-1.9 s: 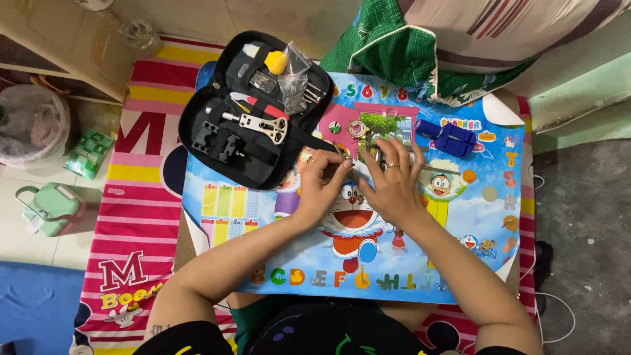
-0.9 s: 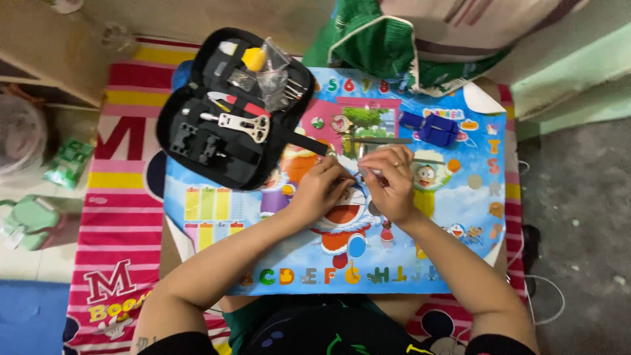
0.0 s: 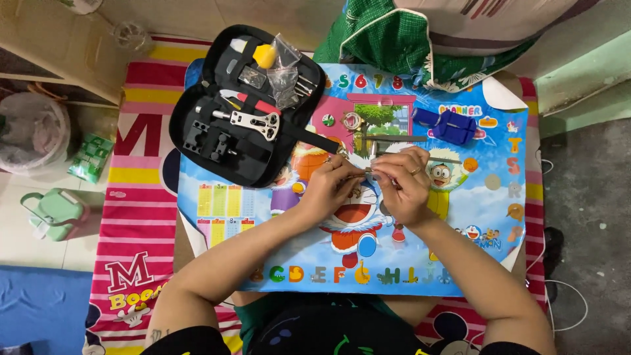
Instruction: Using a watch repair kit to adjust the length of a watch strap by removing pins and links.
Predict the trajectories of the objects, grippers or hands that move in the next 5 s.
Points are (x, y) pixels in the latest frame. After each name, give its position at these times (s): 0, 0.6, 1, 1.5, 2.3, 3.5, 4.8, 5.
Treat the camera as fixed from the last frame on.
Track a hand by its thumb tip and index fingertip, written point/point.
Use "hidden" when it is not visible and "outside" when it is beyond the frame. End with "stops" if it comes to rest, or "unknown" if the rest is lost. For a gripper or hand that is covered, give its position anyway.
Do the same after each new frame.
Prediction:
small metal watch strap link section: (365, 173) (361, 175) (360, 177) (348, 160) (342, 155) (363, 175) (359, 177) (358, 179)
left hand: (361, 177)/(364, 174) (361, 178)/(363, 175) (363, 182)/(364, 180) (349, 165)/(349, 160) (348, 161)/(345, 154) (360, 179)/(364, 171) stops
right hand: (373, 170)/(372, 168) (363, 179)/(363, 178) (364, 179)/(361, 179) (350, 194)/(354, 191) (353, 167)/(360, 142) (375, 177)/(374, 178) (361, 180)/(360, 180) (358, 185)/(356, 184)

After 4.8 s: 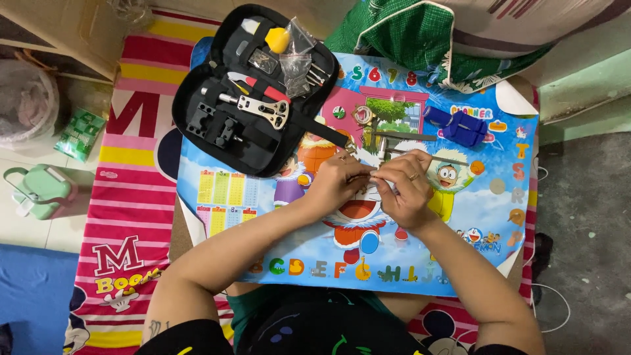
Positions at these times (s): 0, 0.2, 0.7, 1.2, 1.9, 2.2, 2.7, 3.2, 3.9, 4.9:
left hand: (369, 179)/(373, 173) (366, 179)/(374, 170) (366, 179)/(373, 170) (367, 174)/(372, 170) (365, 173)/(372, 162) (366, 175)/(372, 157) (370, 176)/(377, 161) (367, 175)/(375, 158) (367, 175)/(372, 159) (366, 177)/(374, 165)
right hand: (373, 176)/(372, 176) (369, 181)/(367, 180) (360, 182)/(363, 187) (372, 170)/(371, 169) (383, 167)/(382, 167) (382, 167)/(381, 167) (383, 169)/(381, 171) (383, 170)/(381, 170) (377, 175)/(377, 175) (380, 178)/(380, 179)

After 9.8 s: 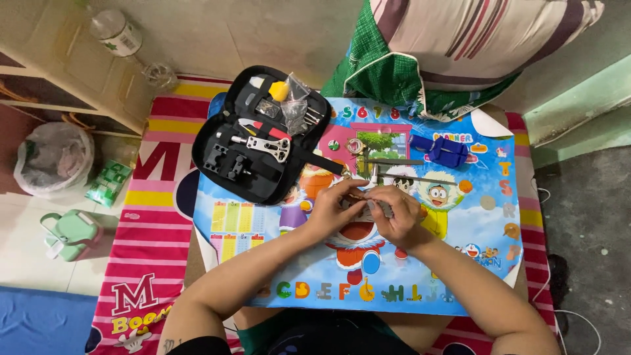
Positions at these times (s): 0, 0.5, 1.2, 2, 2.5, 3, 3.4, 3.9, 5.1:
left hand: (365, 202)/(368, 181) (364, 202)/(368, 182) (364, 200)/(368, 181) (362, 201)/(366, 181) (362, 202)/(367, 187) (362, 200)/(367, 185) (361, 201)/(364, 180) (361, 200)/(365, 179) (358, 206)/(356, 188)

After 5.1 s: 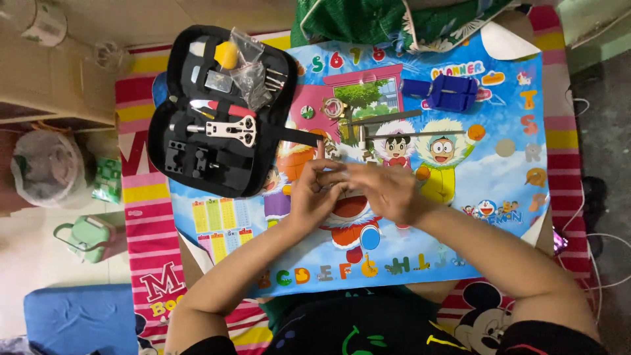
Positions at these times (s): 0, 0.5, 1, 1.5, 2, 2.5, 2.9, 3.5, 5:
small metal watch strap link section: (340, 176) (343, 171) (336, 152) (335, 159) (336, 153) (340, 159) (347, 168) (348, 176) (350, 178)
left hand: (345, 182)/(337, 163) (347, 174)/(338, 159) (334, 156)/(319, 148) (336, 162)/(323, 152) (337, 161)/(327, 154) (334, 168)/(334, 152) (346, 171)/(344, 159) (347, 178)/(348, 173) (350, 181)/(349, 179)
right hand: (357, 181)/(351, 182) (355, 175)/(350, 174) (346, 177)/(348, 176) (335, 174)/(340, 175) (348, 141)/(350, 144) (356, 149)/(359, 150) (360, 169)/(357, 167) (353, 178)/(350, 177) (353, 174)/(352, 178)

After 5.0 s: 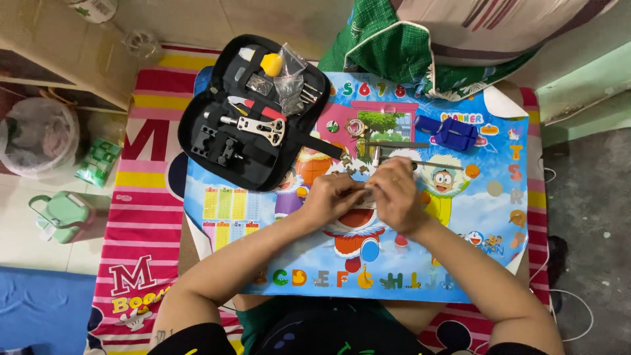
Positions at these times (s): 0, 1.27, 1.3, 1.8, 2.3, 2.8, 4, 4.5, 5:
left hand: (365, 191)/(364, 189) (366, 188)/(357, 186) (365, 187)/(358, 186) (362, 191)/(357, 190) (364, 188)/(359, 184) (369, 182)/(361, 177) (314, 137)/(314, 138) (330, 141)/(330, 139) (337, 150)/(337, 153)
right hand: (371, 184)/(367, 188) (363, 184)/(359, 190) (367, 180)/(362, 186) (365, 190)/(355, 196) (366, 184)/(363, 185) (383, 174)/(377, 173) (419, 149)/(409, 153) (373, 185)/(357, 189) (361, 191)/(363, 189)

